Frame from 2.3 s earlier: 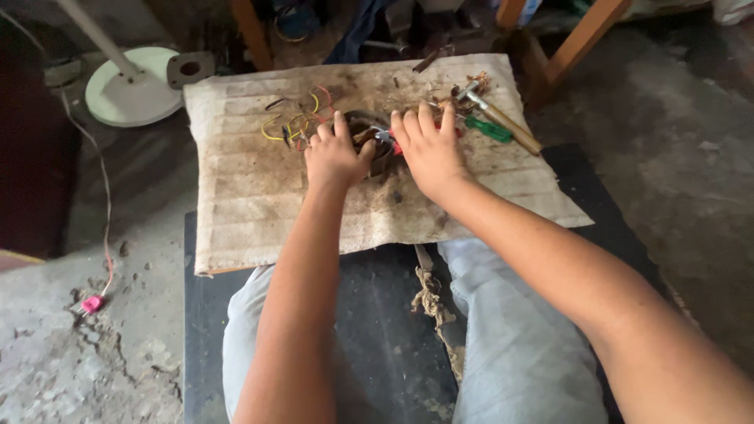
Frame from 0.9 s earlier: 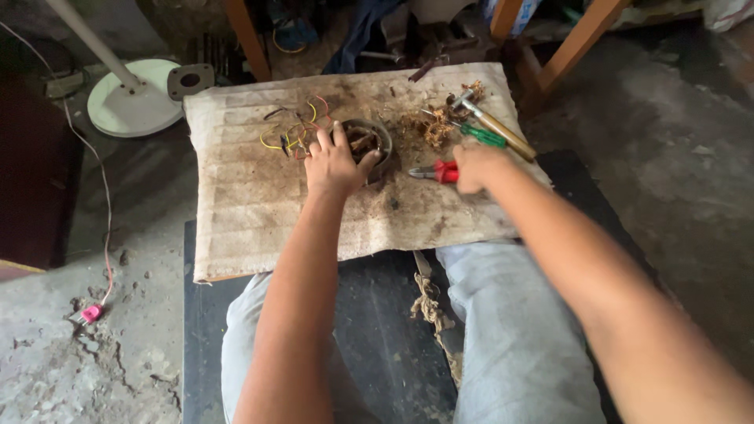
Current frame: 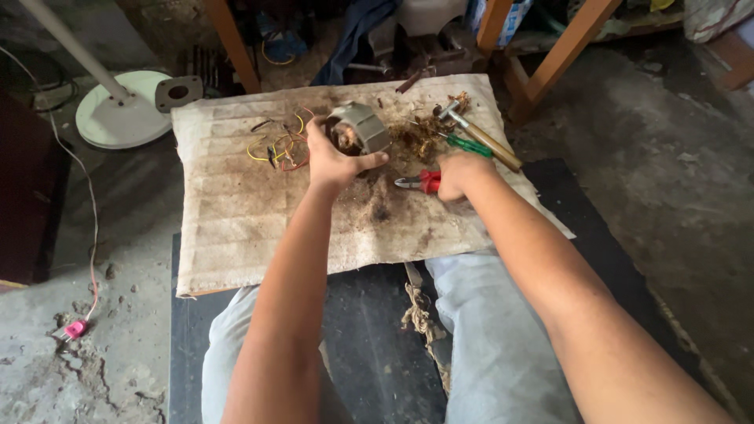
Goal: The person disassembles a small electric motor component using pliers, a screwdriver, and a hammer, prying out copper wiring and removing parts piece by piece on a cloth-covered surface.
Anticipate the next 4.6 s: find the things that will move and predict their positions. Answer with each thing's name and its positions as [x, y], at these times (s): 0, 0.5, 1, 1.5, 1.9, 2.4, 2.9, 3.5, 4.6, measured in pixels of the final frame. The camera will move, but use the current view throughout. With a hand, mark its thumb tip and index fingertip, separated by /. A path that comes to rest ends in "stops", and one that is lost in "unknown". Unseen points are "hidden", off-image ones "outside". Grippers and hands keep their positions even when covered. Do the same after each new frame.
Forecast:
round metal motor stator: [356, 131] [349, 146] [336, 149] [358, 152] stops
red-handled pliers: [426, 181] [432, 182] [439, 181] [471, 192] stops
wooden-handled hammer: [479, 135] [479, 135] [479, 135] [475, 131] [465, 142] [403, 149] [374, 154] [384, 149] [394, 152]
left hand: [386, 155]/[325, 113] [326, 182]/[339, 106] [331, 194]/[306, 109] [353, 190]/[335, 109] [362, 192]/[342, 104] [362, 191]/[332, 111] [361, 189]/[332, 113] [364, 190]/[334, 109] [361, 189]/[325, 106]
right hand: [448, 189]/[446, 167] [451, 189]/[445, 165] [450, 191]/[450, 164] [474, 147]/[485, 130] [463, 157]/[466, 166] [391, 191]/[397, 191] [381, 198]/[382, 189] [393, 189]/[393, 184] [403, 203]/[406, 196]

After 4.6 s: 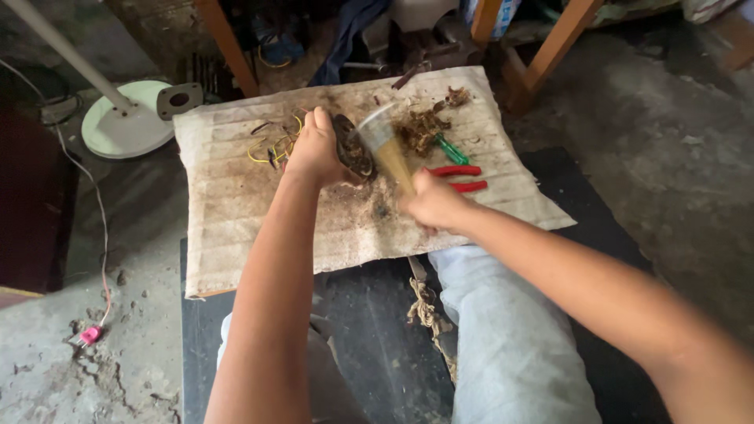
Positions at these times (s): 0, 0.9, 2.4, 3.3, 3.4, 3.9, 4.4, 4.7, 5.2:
round metal motor stator: [351, 148] [348, 149] [345, 149] [348, 147] [350, 149] [347, 153] [339, 153] [361, 141] [370, 147]
wooden-handled hammer: [389, 148] [379, 145] [428, 132] [385, 169] [395, 152] [374, 157] [484, 136] [482, 131] [482, 129]
left hand: [359, 187]/[320, 107] [358, 187]/[307, 108] [358, 185]/[305, 111] [360, 185]/[311, 108] [363, 184]/[309, 106] [357, 188]/[309, 115] [367, 172]/[292, 128] [356, 117]/[316, 143] [393, 171]/[339, 113]
right hand: [401, 199]/[404, 192] [387, 178]/[391, 179] [405, 178]/[409, 179] [395, 212]/[398, 209] [394, 200]/[399, 195] [392, 201]/[393, 194] [482, 160]/[503, 155] stops

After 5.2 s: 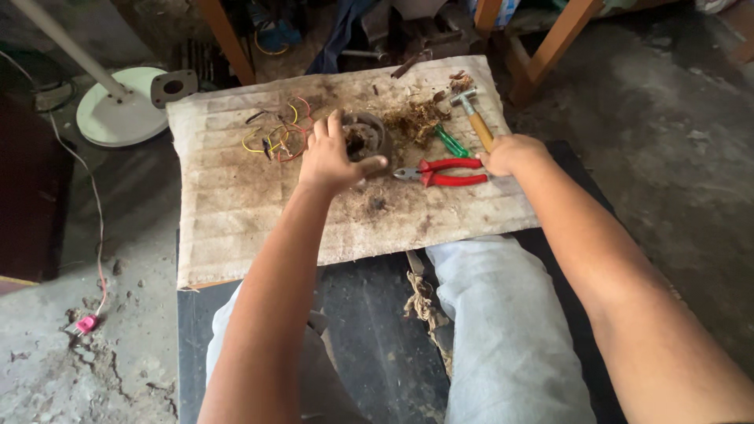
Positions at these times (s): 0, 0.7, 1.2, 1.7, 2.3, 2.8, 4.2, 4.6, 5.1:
round metal motor stator: [363, 140] [353, 125] [346, 144] [346, 147] [353, 148] [346, 147] stops
wooden-handled hammer: [478, 124] [478, 125] [480, 125] [475, 124] [469, 124] [468, 124] [452, 132] stops
green-handled screwdriver: [449, 140] [449, 140] [449, 140] [449, 140] [449, 140] [449, 140] [431, 129] [420, 117] [370, 142]
left hand: [387, 166]/[331, 105] [387, 146]/[322, 103] [344, 183]/[330, 124] [323, 141]/[324, 126] [349, 140]/[336, 136] [360, 149]/[308, 125] [358, 185]/[302, 122] [360, 186]/[303, 121] [365, 185]/[303, 122]
right hand: [477, 155]/[497, 150] [475, 156]/[493, 150] [475, 154]/[494, 151] [474, 154]/[491, 150] [474, 153]/[492, 150] [474, 154]/[492, 150] [435, 151]/[445, 142] [438, 120]/[455, 116] [377, 144]/[404, 145]

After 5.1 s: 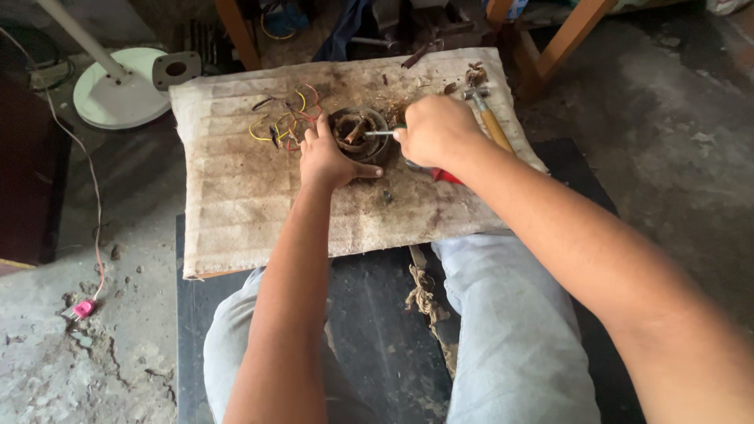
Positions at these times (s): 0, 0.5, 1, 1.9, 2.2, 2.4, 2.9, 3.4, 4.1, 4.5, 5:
green-handled screwdriver: [392, 133] [389, 148] [385, 147] [385, 145] [382, 142] [380, 141] [383, 145] [396, 142] [434, 116] [435, 138] [430, 120]
left hand: [380, 177]/[318, 110] [378, 176]/[316, 111] [380, 174]/[315, 111] [378, 174]/[315, 110] [376, 175]/[311, 112] [377, 177]/[313, 113] [376, 178]/[315, 115] [374, 176]/[314, 115] [375, 174]/[311, 116] [386, 166]/[304, 114] [388, 162]/[331, 101]
right hand: [397, 136]/[423, 138] [395, 150]/[413, 158] [393, 157]/[408, 152] [383, 151]/[399, 151] [382, 144]/[395, 147] [384, 143]/[392, 150] [385, 155]/[396, 147] [397, 152]/[417, 147] [440, 126]/[445, 111] [450, 144]/[451, 140] [443, 134]/[449, 121]

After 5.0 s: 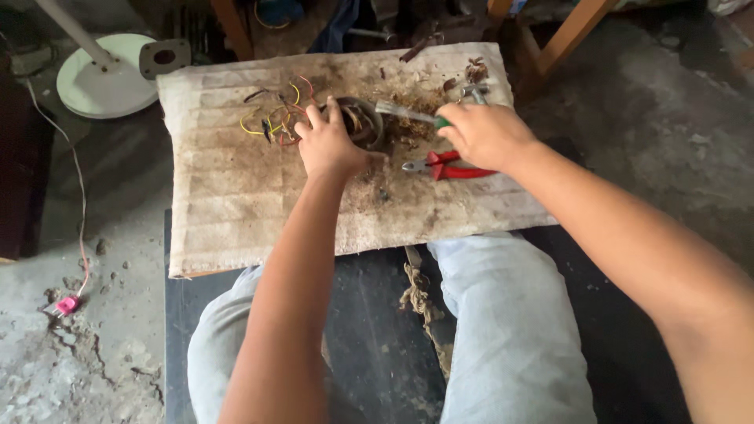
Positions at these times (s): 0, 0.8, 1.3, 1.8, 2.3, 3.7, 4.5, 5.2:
red-handled pliers: [447, 166] [447, 166] [447, 166] [447, 166] [447, 166] [403, 146] [394, 139] [398, 144]
green-handled screwdriver: [429, 119] [397, 151] [402, 149] [403, 145] [440, 114] [461, 131] stops
left hand: [384, 162]/[326, 97] [371, 168]/[309, 103] [374, 161]/[306, 104] [375, 163]/[307, 107] [374, 163]/[306, 104] [368, 176]/[334, 96] [371, 177]/[330, 98] [366, 176]/[323, 100]
right hand: [442, 134]/[448, 121] [399, 156]/[415, 160] [405, 159]/[418, 153] [404, 153]/[417, 157] [439, 133]/[447, 110] [438, 162]/[426, 155] [430, 155]/[431, 141] [424, 165]/[417, 155]

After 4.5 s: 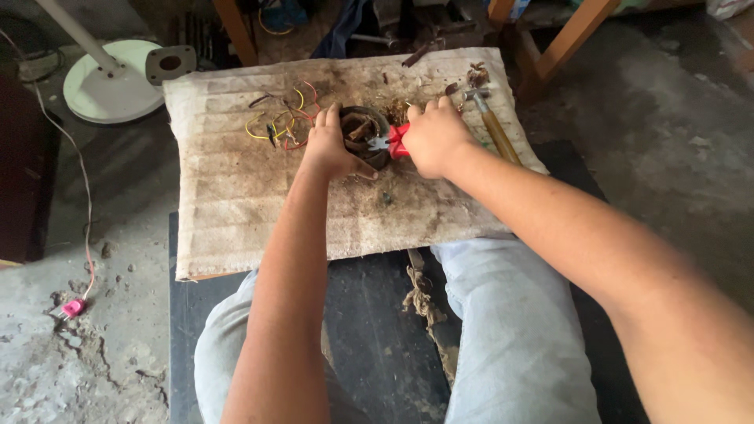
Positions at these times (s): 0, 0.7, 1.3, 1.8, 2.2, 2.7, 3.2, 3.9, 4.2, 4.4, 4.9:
red-handled pliers: [395, 141] [398, 147] [396, 136] [398, 140] [414, 131] [417, 133] [424, 127] [453, 123] [453, 123] [453, 123] [412, 134]
left hand: [372, 179]/[331, 101] [366, 178]/[324, 102] [370, 173]/[321, 103] [375, 172]/[323, 104] [380, 145]/[324, 105] [376, 150]/[334, 138] [371, 125]/[330, 135] [374, 126]/[338, 129] [339, 96]/[322, 123] [340, 95]/[318, 120] [362, 177]/[326, 122]
right hand: [430, 158]/[431, 143] [424, 167]/[417, 157] [427, 166]/[423, 146] [416, 173]/[415, 160] [430, 160]/[417, 138] [436, 155]/[424, 140] [433, 157]/[431, 140] [372, 172]/[386, 131] [371, 174]/[384, 130] [371, 174]/[384, 125] [415, 156]/[409, 128]

